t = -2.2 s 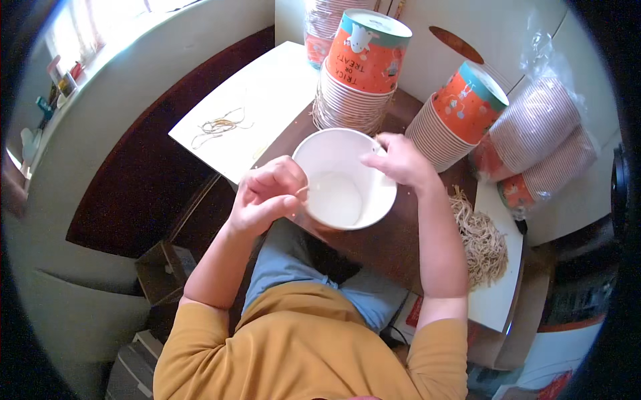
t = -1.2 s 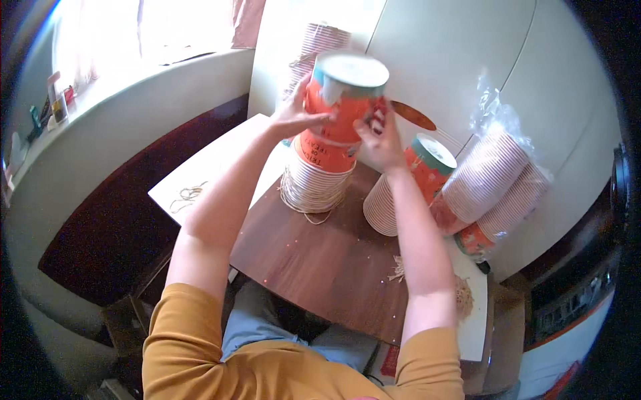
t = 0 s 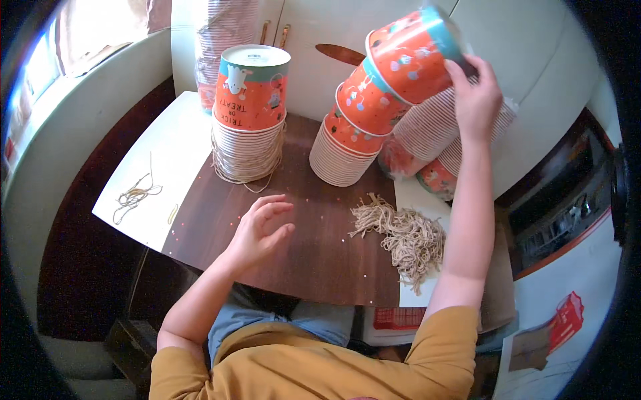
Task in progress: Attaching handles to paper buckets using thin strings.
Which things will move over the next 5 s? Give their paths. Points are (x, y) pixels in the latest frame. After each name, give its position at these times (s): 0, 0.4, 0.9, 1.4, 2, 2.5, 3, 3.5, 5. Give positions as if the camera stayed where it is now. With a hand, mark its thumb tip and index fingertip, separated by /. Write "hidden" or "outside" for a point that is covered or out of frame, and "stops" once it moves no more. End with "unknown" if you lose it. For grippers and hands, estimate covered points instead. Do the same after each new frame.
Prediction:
orange Halloween paper bucket: (416, 56) (383, 161) (306, 230) (297, 230) (297, 232) (297, 232) (297, 232) (283, 229) (304, 219)
thin beige string: hidden hidden hidden hidden (394, 175) (342, 245) (287, 216) (319, 219) (331, 235)
left hand: (291, 229)/(289, 207) (332, 246)/(321, 198) (280, 267)/(279, 262) (255, 263)/(259, 256) (285, 255)/(290, 233) (320, 255)/(321, 248) (249, 223)/(251, 208) (234, 210)/(238, 209) (248, 240)/(256, 210)
right hand: (450, 61)/(464, 57) (427, 210)/(430, 197) (376, 258)/(373, 251) (385, 213)/(389, 212) (400, 175)/(400, 176) (353, 244)/(350, 232) (295, 222)/(296, 216) (324, 219)/(327, 217) (335, 241)/(339, 240)

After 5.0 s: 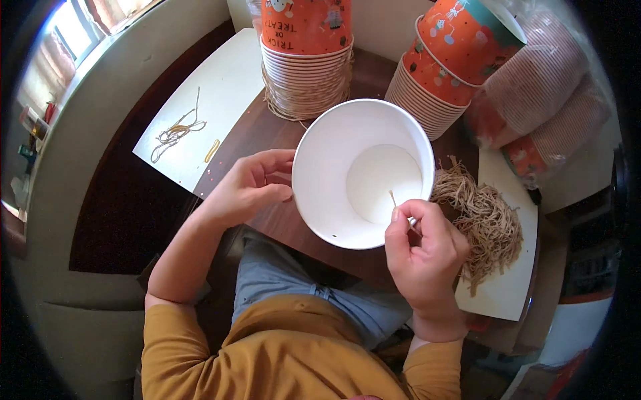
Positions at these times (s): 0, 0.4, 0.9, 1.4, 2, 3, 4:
orange Halloween paper bucket: (363, 174) (360, 177) (389, 167) (359, 207) (345, 214) (350, 214) (365, 199)
thin beige string: (395, 203) (373, 233) (438, 210) (418, 213) (401, 211) (406, 214) (412, 188)
left hand: (286, 190)/(305, 154) (293, 194)/(296, 140) (283, 202)/(275, 140) (328, 135)/(331, 112) (332, 151)/(329, 144) (338, 147)/(330, 144) (315, 162)/(331, 142)
right hand: (399, 212)/(404, 213) (375, 242)/(380, 237) (434, 215)/(440, 212) (421, 218)/(422, 218) (408, 215)/(408, 217) (407, 216)/(407, 216) (418, 192)/(421, 190)

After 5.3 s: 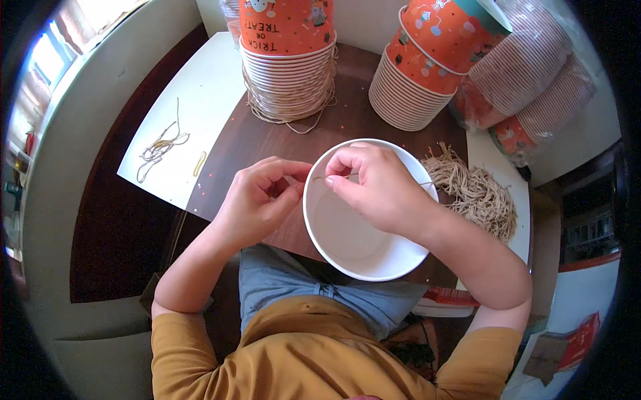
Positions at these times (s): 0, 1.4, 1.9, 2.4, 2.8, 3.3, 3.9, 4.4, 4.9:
orange Halloween paper bucket: (369, 212) (371, 210) (367, 205) (360, 164) (350, 146) (347, 148) (348, 148) (337, 144) (292, 138)
thin beige string: (324, 178) (316, 180) (321, 186) (341, 205) (339, 200) (338, 221) (331, 271) (305, 235) (283, 228)
left hand: (301, 187)/(308, 171) (304, 187)/(308, 177) (277, 186)/(283, 188) (295, 191)/(306, 191) (334, 222)/(341, 203) (326, 213)/(335, 198) (316, 224)/(326, 211) (311, 212)/(305, 208) (297, 206)/(292, 199)
right hand: (332, 183)/(335, 179) (325, 181)/(321, 182) (339, 203)/(343, 184) (376, 230)/(368, 211) (335, 249)/(334, 236) (340, 257)/(328, 253) (342, 217)/(338, 203) (328, 209)/(330, 204) (309, 205)/(297, 198)

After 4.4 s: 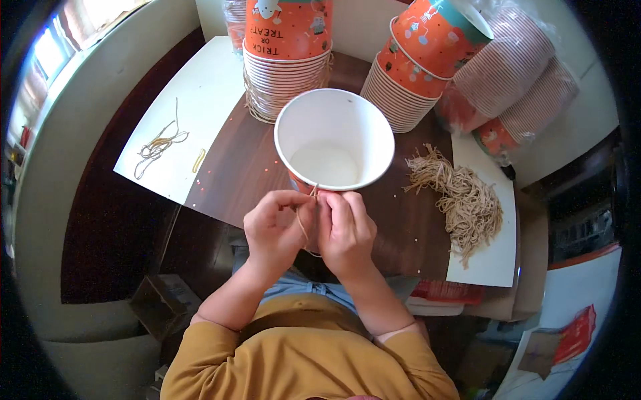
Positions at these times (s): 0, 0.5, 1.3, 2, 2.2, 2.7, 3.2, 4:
orange Halloween paper bucket: (334, 141) (293, 134) (284, 135) (274, 135) (273, 136) (276, 138) (265, 142) (274, 141)
thin beige string: (303, 225) (283, 218) (292, 222) (283, 221) (288, 217) (296, 223) (282, 218) (282, 218)
left hand: (310, 203)/(304, 199) (297, 197)/(291, 192) (293, 198)/(290, 192) (291, 198)/(283, 193) (288, 201)/(285, 193) (289, 211)/(290, 199) (272, 216)/(272, 205) (275, 218)/(273, 214)
right hand: (325, 200)/(327, 196) (308, 196)/(296, 190) (312, 203)/(311, 190) (302, 192)/(291, 184) (304, 191)/(291, 188) (306, 188)/(294, 191) (310, 179)/(300, 184) (287, 219)/(287, 207)

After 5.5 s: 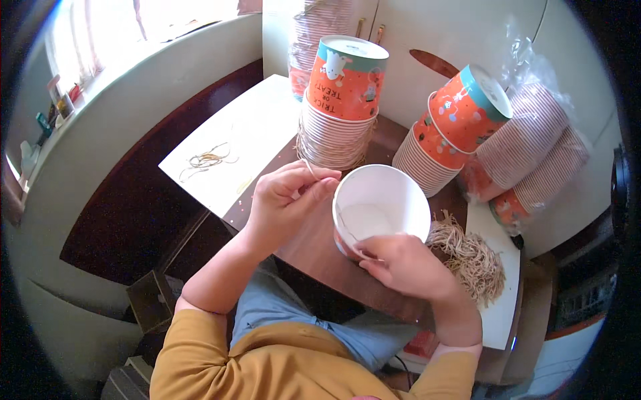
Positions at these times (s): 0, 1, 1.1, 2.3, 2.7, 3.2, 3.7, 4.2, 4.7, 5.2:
orange Halloween paper bucket: (381, 211) (380, 232) (380, 232) (377, 233) (379, 233) (379, 234) (379, 234) (382, 230) stops
thin beige string: (335, 203) (383, 214) (386, 213) (345, 212) (338, 210) (343, 216) (342, 214) (366, 239) (383, 239) (381, 235)
left hand: (328, 181)/(331, 174) (361, 227)/(361, 207) (351, 215)/(348, 192) (325, 213)/(329, 205) (327, 212)/(333, 205) (318, 216)/(323, 209) (326, 218)/(329, 211) (329, 222)/(342, 197) (337, 225)/(344, 203) (360, 240)/(364, 222)
right hand: (365, 267)/(363, 244) (392, 176)/(382, 183) (392, 177)/(382, 184) (347, 212)/(351, 216) (340, 211)/(342, 215) (349, 219)/(348, 219) (343, 217)/(344, 215) (345, 251)/(349, 207) (376, 222)/(368, 215) (373, 200)/(367, 194)

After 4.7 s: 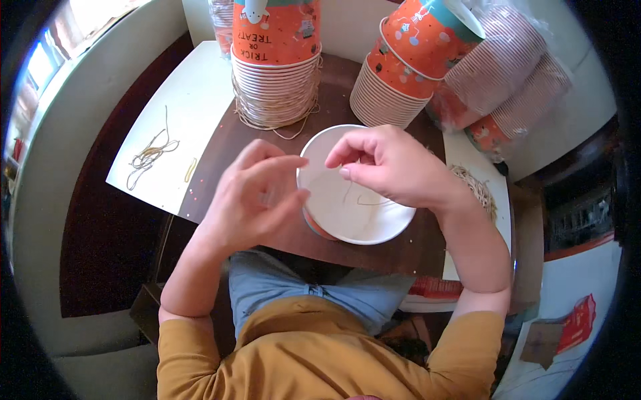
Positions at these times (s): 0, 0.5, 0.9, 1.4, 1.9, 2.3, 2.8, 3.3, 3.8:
orange Halloween paper bucket: (356, 186) (356, 186) (356, 186) (356, 186) (356, 186) (356, 186) (357, 188) (351, 189) (331, 164)
thin beige string: (359, 197) (354, 198) (354, 197) (324, 181) (311, 174) (345, 202) (345, 205) (308, 204) (365, 160)
left hand: (299, 193)/(301, 164) (331, 205)/(330, 182) (322, 200)/(316, 190) (305, 190)/(297, 187) (293, 176)/(295, 168) (288, 176)/(291, 162) (292, 175)/(295, 165) (280, 207)/(281, 204) (308, 225)/(316, 224)
right hand: (345, 179)/(333, 172) (334, 156)/(324, 149) (335, 172)/(323, 155) (334, 181)/(335, 177) (315, 175)/(316, 176) (315, 168)/(319, 173) (307, 170)/(310, 173) (327, 254)/(327, 193) (344, 224)/(353, 211)

